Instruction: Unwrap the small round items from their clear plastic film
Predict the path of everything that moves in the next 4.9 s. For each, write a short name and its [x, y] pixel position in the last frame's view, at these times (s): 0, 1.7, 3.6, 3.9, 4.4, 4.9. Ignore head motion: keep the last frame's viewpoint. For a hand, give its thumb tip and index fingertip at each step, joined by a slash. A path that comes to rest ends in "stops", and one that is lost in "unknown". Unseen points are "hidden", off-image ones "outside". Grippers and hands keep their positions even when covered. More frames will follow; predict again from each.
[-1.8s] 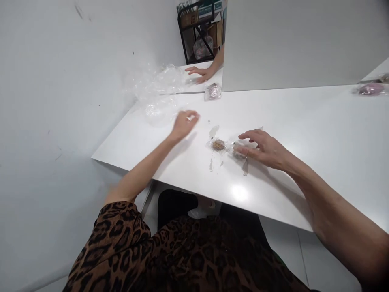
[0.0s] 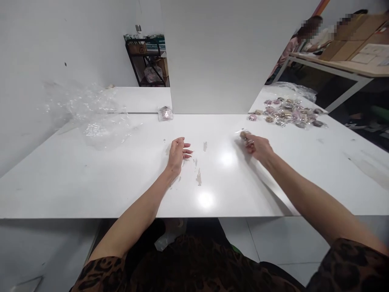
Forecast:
clear plastic film: [165, 114] [165, 114] [192, 150] [188, 147] [196, 139] [195, 143]
left hand: [183, 136]/[183, 140] [175, 140]/[177, 139] unknown
right hand: [242, 132]/[246, 134] [175, 120]/[179, 120] [196, 146]/[196, 144] [201, 145]/[190, 143] [197, 143]/[209, 141] [198, 141]/[208, 145]

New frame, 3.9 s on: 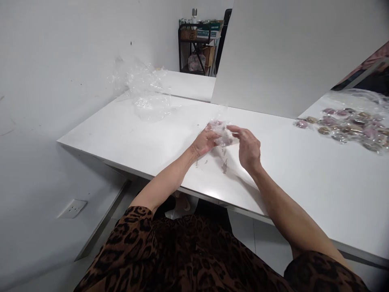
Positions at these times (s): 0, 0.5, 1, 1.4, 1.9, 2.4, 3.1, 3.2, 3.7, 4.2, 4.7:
clear plastic film: [222, 134] [233, 128] [230, 132] [224, 135] [223, 137] [216, 144] [214, 148] [213, 148] [223, 142] [214, 127] [204, 113]
small round pink item: hidden hidden hidden hidden [224, 141] [215, 147] [212, 144] stops
small round brown item: hidden hidden hidden hidden hidden [225, 128] [223, 134] [223, 134] [253, 129] [251, 139] [254, 142]
left hand: [220, 136]/[223, 121] [216, 121]/[220, 120] [218, 126]/[221, 123] [220, 123]/[219, 130] [218, 122]/[218, 132] [214, 131]/[214, 127] [210, 126]/[208, 125] [211, 125]/[209, 125] [222, 95]/[233, 95] [220, 59]/[242, 49] [214, 14]/[239, 16]
right hand: [242, 132]/[228, 129] [235, 131]/[246, 133] [236, 129]/[243, 137] [228, 138]/[232, 130] [238, 131]/[238, 133] [221, 155]/[219, 154] [227, 132]/[228, 139] [230, 128]/[230, 136] [233, 128]/[236, 131] [236, 129]/[237, 133] [235, 131]/[234, 130]

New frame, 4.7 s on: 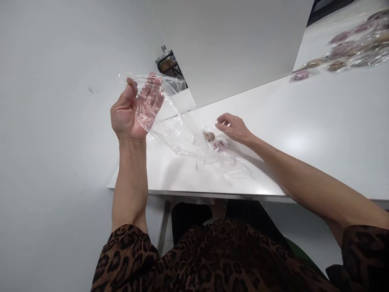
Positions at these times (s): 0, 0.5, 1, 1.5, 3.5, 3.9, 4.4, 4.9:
clear plastic film: [176, 128] [165, 151] [150, 115] [125, 116] [136, 187] [156, 212] [159, 205] [125, 118]
small round pink item: [219, 145] [223, 148] [224, 129] [218, 133] hidden hidden hidden hidden
small round brown item: [208, 136] [205, 144] [182, 155] [180, 157] hidden hidden hidden hidden
left hand: [131, 83]/[142, 75] [121, 119]/[128, 116] [99, 71]/[109, 56] [72, 92]/[76, 75] [110, 172]/[109, 172] [154, 192]/[162, 192] [156, 190]/[158, 194] [112, 118]/[120, 116]
right hand: [216, 126]/[216, 125] [222, 156]/[224, 149] [212, 138]/[226, 130] [209, 140]/[218, 135] [262, 98]/[272, 93] [166, 205]/[165, 190] [155, 181]/[159, 168] [189, 158]/[193, 153]

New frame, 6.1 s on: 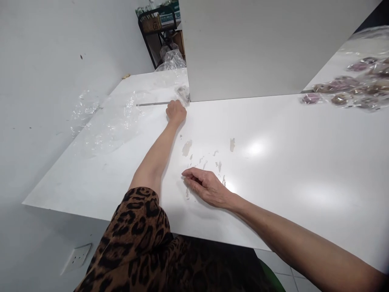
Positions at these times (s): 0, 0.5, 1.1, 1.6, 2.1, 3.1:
clear plastic film: [182, 95] [179, 144] [178, 171] [183, 174] [185, 170] [197, 179]
small round brown item: hidden [181, 130] [179, 146] [185, 149] [185, 149] [184, 161]
small round golden-brown item: hidden hidden [176, 161] [181, 164] [183, 168] [189, 179]
left hand: [186, 107]/[185, 107] [166, 153]/[162, 154] [177, 149]/[162, 142] [158, 137]/[158, 140] [193, 159]/[174, 142] [176, 157]/[181, 159]
right hand: [186, 180]/[182, 180] [191, 173]/[189, 170] [199, 165]/[197, 161] [203, 161]/[201, 156] [210, 153]/[209, 147] [215, 145]/[223, 141]

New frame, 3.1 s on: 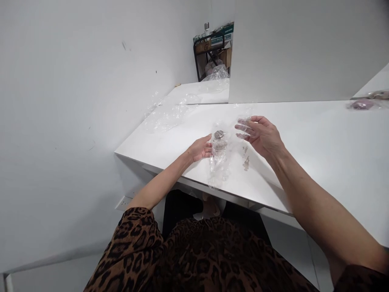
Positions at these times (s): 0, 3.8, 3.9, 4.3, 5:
clear plastic film: [226, 148] [178, 98] [172, 91] [147, 95] [163, 119]
small round brown item: [219, 135] [234, 150] [234, 150] [234, 150] [237, 147]
small round golden-brown item: [220, 148] [218, 139] stops
left hand: [212, 134]/[214, 139] [181, 94]/[190, 95] [172, 90]/[181, 92] [134, 78]/[147, 76] [220, 134]/[214, 132]

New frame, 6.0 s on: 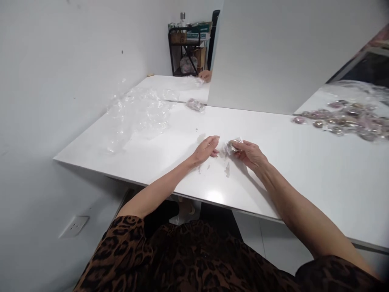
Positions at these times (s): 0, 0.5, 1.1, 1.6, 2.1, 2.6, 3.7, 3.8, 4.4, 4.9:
film-wrapped bundle of pinkish round items: [195, 105] [195, 105] [195, 105] [199, 106] [209, 140] [211, 142] [218, 152] [219, 151] [220, 137] [217, 133]
left hand: [219, 137]/[221, 138] [217, 139]/[218, 139] [211, 132]/[213, 135] [204, 127]/[202, 125] [206, 128]/[207, 128] [197, 125]/[200, 134] [210, 128]/[214, 139] [211, 126]/[217, 138] [203, 116]/[216, 118] [188, 116]/[200, 115]
right hand: [232, 142]/[235, 142] [289, 111]/[295, 112] [197, 111]/[202, 104] [201, 110]/[205, 110] [216, 140]/[222, 140] [227, 136]/[235, 139] [264, 117]/[259, 118] [270, 113]/[259, 112] [245, 121]/[242, 124] [240, 125]/[244, 133]

